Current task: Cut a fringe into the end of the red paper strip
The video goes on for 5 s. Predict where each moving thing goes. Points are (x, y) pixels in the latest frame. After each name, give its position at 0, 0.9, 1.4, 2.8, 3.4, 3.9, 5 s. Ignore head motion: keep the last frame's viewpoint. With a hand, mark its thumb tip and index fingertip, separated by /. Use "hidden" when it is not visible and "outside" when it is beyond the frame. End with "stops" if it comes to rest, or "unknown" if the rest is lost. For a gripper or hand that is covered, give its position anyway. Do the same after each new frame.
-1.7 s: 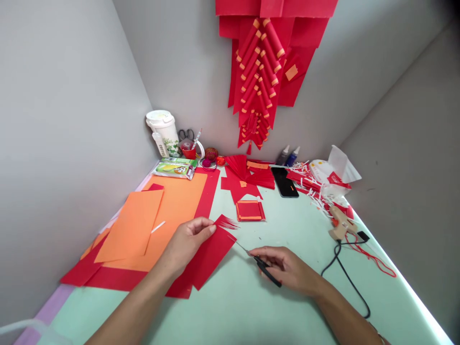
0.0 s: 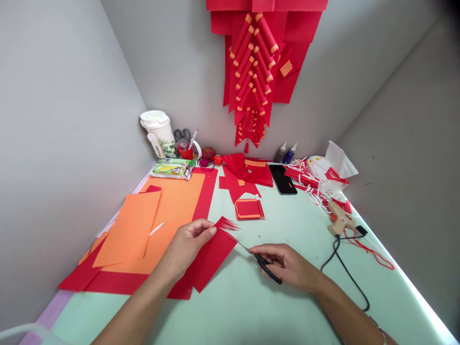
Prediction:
red fringed paper strip: (213, 254) (213, 254) (215, 259) (217, 265) (217, 264) (220, 266) (213, 254)
left hand: (217, 227)/(214, 234) (217, 227)/(214, 235) (223, 232)/(220, 241) (227, 237)/(225, 245) (226, 236)/(223, 245) (228, 238)/(224, 248) (217, 228)/(214, 236)

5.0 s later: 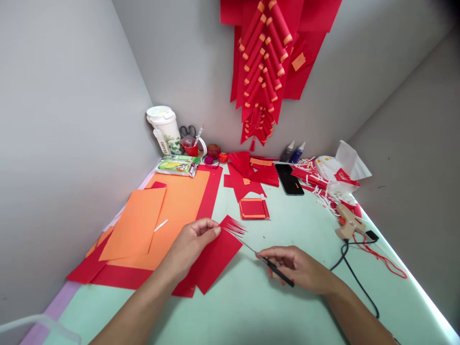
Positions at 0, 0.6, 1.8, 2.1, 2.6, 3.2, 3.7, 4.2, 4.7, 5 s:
red fringed paper strip: (217, 254) (216, 250) (218, 252) (218, 252) (219, 257) (221, 257) (222, 261) (222, 261) (224, 266) (224, 266)
left hand: (222, 227)/(218, 235) (221, 225)/(217, 232) (223, 227)/(220, 234) (224, 227)/(219, 235) (225, 229)/(221, 238) (225, 229)/(221, 238) (230, 233)/(225, 242) (230, 234)/(226, 243) (232, 237)/(228, 246) (232, 237)/(229, 246)

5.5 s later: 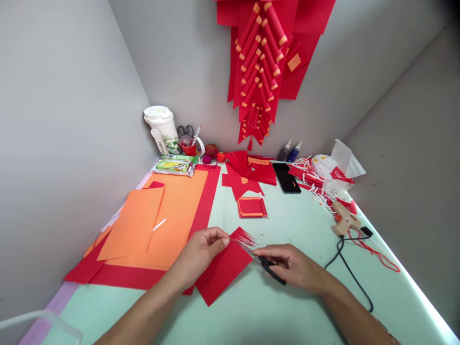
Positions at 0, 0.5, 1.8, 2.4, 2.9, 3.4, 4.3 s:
red fringed paper strip: (224, 266) (223, 268) (215, 249) stops
left hand: (233, 237)/(228, 247) (233, 238)/(229, 248) (218, 223)/(215, 231) stops

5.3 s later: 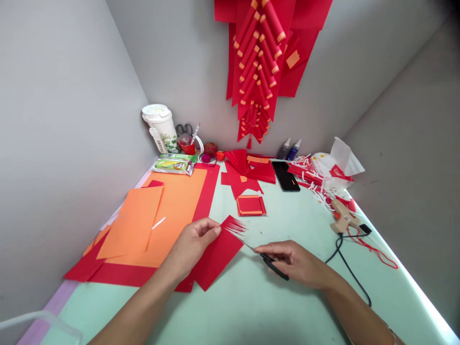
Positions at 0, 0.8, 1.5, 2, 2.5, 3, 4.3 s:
red fringed paper strip: (218, 253) (219, 257) (220, 260) (221, 263) (221, 265) (221, 266) (214, 248)
left hand: (223, 227)/(219, 235) (227, 229)/(223, 239) (229, 231)/(226, 240) (229, 234)/(226, 244) (231, 234)/(229, 243) (230, 236)/(226, 243) (219, 222)/(215, 231)

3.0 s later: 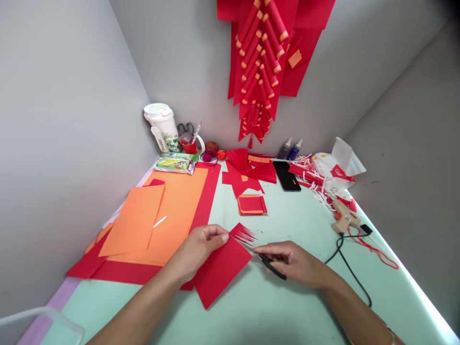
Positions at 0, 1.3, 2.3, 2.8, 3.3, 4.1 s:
red fringed paper strip: (222, 265) (216, 246) (217, 247) stops
left hand: (232, 235)/(228, 242) (220, 221)/(216, 230) (221, 222)/(217, 229) (222, 222)/(218, 230) (221, 222)/(217, 231) (223, 225)/(220, 233)

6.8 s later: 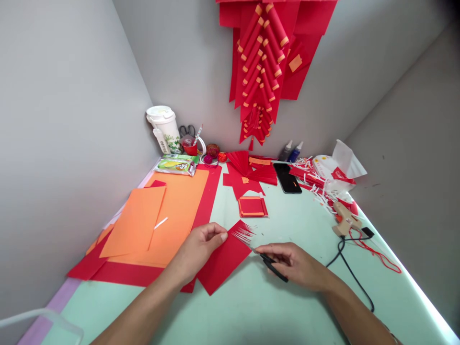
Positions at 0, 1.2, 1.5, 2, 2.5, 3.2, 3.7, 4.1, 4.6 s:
red fringed paper strip: (224, 257) (223, 260) (224, 261) (224, 264) (223, 265) (214, 252) (215, 246) stops
left hand: (230, 232)/(227, 241) (232, 233)/(227, 242) (232, 234)/(228, 242) (232, 235)/(228, 245) (232, 236)/(228, 244) (221, 224)/(217, 233) stops

